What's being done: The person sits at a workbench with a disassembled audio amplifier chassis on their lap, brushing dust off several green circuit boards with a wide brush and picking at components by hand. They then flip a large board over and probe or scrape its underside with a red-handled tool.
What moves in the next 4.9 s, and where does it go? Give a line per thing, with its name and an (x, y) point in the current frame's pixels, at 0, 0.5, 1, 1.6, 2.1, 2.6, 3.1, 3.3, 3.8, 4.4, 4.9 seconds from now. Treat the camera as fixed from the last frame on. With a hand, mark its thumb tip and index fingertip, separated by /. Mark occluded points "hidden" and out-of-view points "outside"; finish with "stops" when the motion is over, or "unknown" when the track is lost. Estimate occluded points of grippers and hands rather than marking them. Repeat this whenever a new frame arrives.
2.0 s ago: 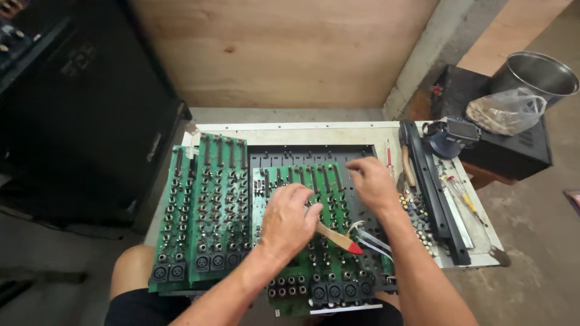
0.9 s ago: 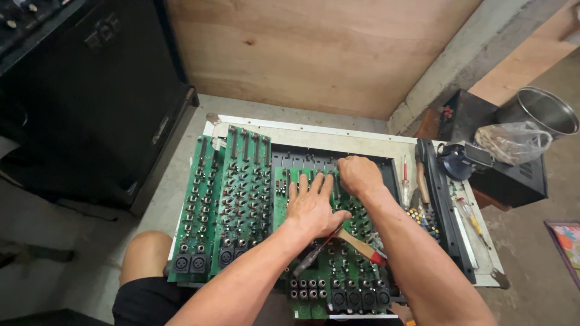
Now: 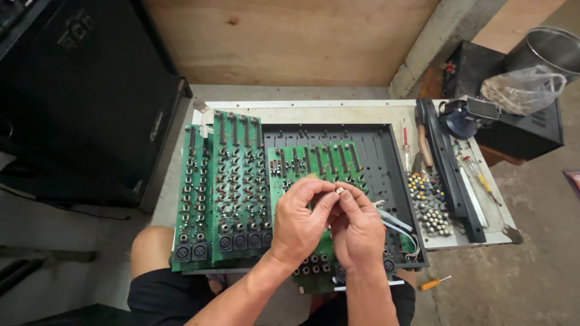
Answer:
small white plastic cap: (340, 191) (332, 202) (328, 212) (327, 214) (327, 210) (324, 211) (322, 208) (321, 208) hidden hidden hidden
left hand: (335, 195)/(332, 188) (327, 212)/(326, 196) (325, 222)/(321, 209) (323, 225)/(320, 212) (323, 221)/(321, 210) (319, 219)/(321, 209) (318, 215)/(323, 204) (314, 213)/(322, 201) (313, 218)/(320, 200) (369, 238)/(378, 207) (386, 224)/(383, 196)
right hand: (348, 193)/(340, 186) (342, 203)/(328, 198) (339, 205)/(322, 204) (344, 207)/(327, 206) (342, 203)/(320, 195) (339, 206)/(319, 201) (337, 208)/(320, 202) (334, 207)/(322, 208) (332, 212)/(322, 206) (380, 214)/(375, 214) (440, 173)/(442, 175)

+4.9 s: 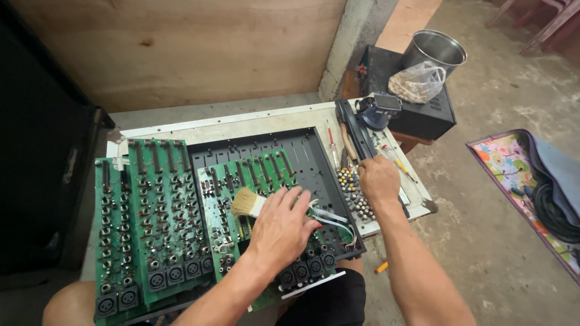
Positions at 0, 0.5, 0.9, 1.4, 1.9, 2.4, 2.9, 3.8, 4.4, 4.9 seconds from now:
small white plastic cap: hidden hidden hidden hidden hidden (239, 214) (231, 226) stops
left hand: (313, 222)/(306, 196) (299, 208)/(286, 186) (254, 185)/(231, 175) (246, 188)/(230, 178) (226, 187)/(223, 181) (226, 220)/(226, 215) (223, 231)/(222, 225) stops
right hand: (359, 165)/(361, 166) (348, 156)/(347, 155) (254, 152)/(252, 147) (250, 155)/(250, 152) (246, 160)/(244, 156) (251, 215)/(251, 208) (240, 227)/(238, 221) stops

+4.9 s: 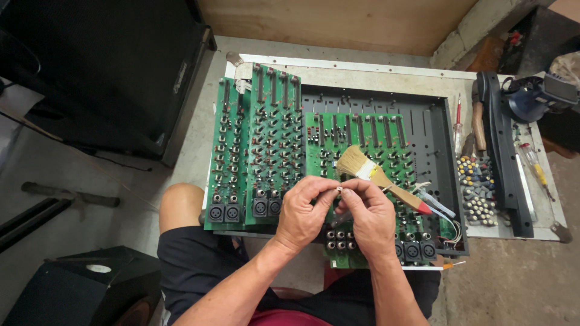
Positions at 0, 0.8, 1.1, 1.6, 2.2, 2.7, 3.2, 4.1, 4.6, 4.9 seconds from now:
left hand: (334, 191)/(335, 185) (336, 190)/(336, 184) (334, 190)/(335, 184) (334, 189)/(337, 181) (335, 189)/(336, 183) (332, 186)/(329, 187) (329, 187)/(331, 183) (334, 189)/(334, 183) (336, 188)/(339, 182) (370, 184)/(377, 178)
right hand: (346, 192)/(342, 185) (348, 190)/(345, 184) (346, 191)/(344, 185) (346, 191)/(345, 184) (346, 190)/(343, 184) (339, 194)/(340, 184) (339, 191)/(339, 187) (342, 189)/(338, 190) (346, 188)/(339, 188) (372, 187)/(370, 185)

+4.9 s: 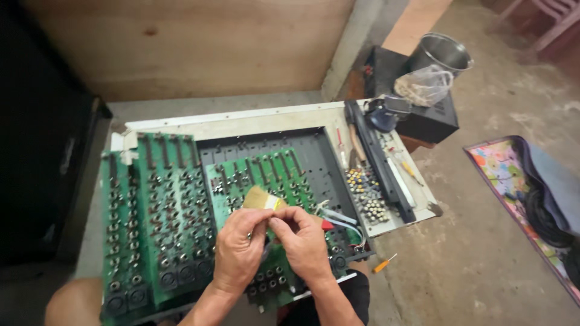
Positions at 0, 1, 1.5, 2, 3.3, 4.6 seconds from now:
small white plastic cap: hidden hidden hidden hidden (277, 200) (262, 210)
left hand: (266, 219)/(269, 212) (313, 222)/(307, 212) (273, 200)/(253, 185) (262, 203)/(245, 192) (265, 236)/(258, 215) (264, 236)/(256, 210)
right hand: (273, 220)/(272, 218) (365, 163)/(366, 162) (275, 156)/(274, 152) (255, 154)/(256, 152) (281, 204)/(282, 199) (267, 212)/(268, 208)

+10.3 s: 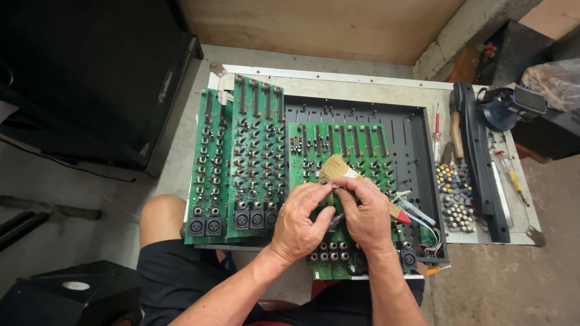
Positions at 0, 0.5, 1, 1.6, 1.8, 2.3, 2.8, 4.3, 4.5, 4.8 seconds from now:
small white plastic cap: (334, 186) (348, 180) (468, 176) hidden hidden hidden hidden hidden hidden hidden
small white plastic cap: hidden hidden hidden hidden hidden hidden hidden (378, 176) (377, 179) (367, 182)
left hand: (331, 210)/(329, 187) (331, 211)/(331, 187) (362, 213)/(361, 193) (391, 220)/(390, 195) (386, 219)/(385, 195) (330, 175)/(311, 151) (324, 176)/(309, 162) (362, 215)/(357, 193) (361, 214)/(358, 193) (362, 216)/(363, 186)
right hand: (338, 189)/(338, 181) (345, 184)/(349, 178) (470, 177)/(473, 174) (468, 164)/(468, 162) (471, 164)/(468, 160) (364, 132)/(364, 130) (296, 123)/(296, 121) (380, 179)/(384, 175) (379, 181)/(384, 177) (371, 185)/(373, 179)

